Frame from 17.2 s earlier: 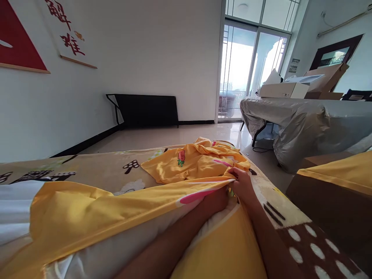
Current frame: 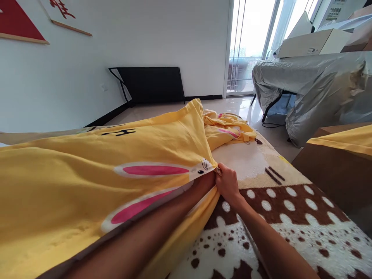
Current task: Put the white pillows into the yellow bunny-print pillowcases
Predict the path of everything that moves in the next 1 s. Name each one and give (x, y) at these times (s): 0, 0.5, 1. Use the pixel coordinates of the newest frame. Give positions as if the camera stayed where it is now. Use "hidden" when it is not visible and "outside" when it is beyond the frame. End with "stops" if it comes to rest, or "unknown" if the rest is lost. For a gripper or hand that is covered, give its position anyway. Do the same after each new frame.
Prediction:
yellow bunny-print pillowcase: (119, 174) (122, 174) (105, 171)

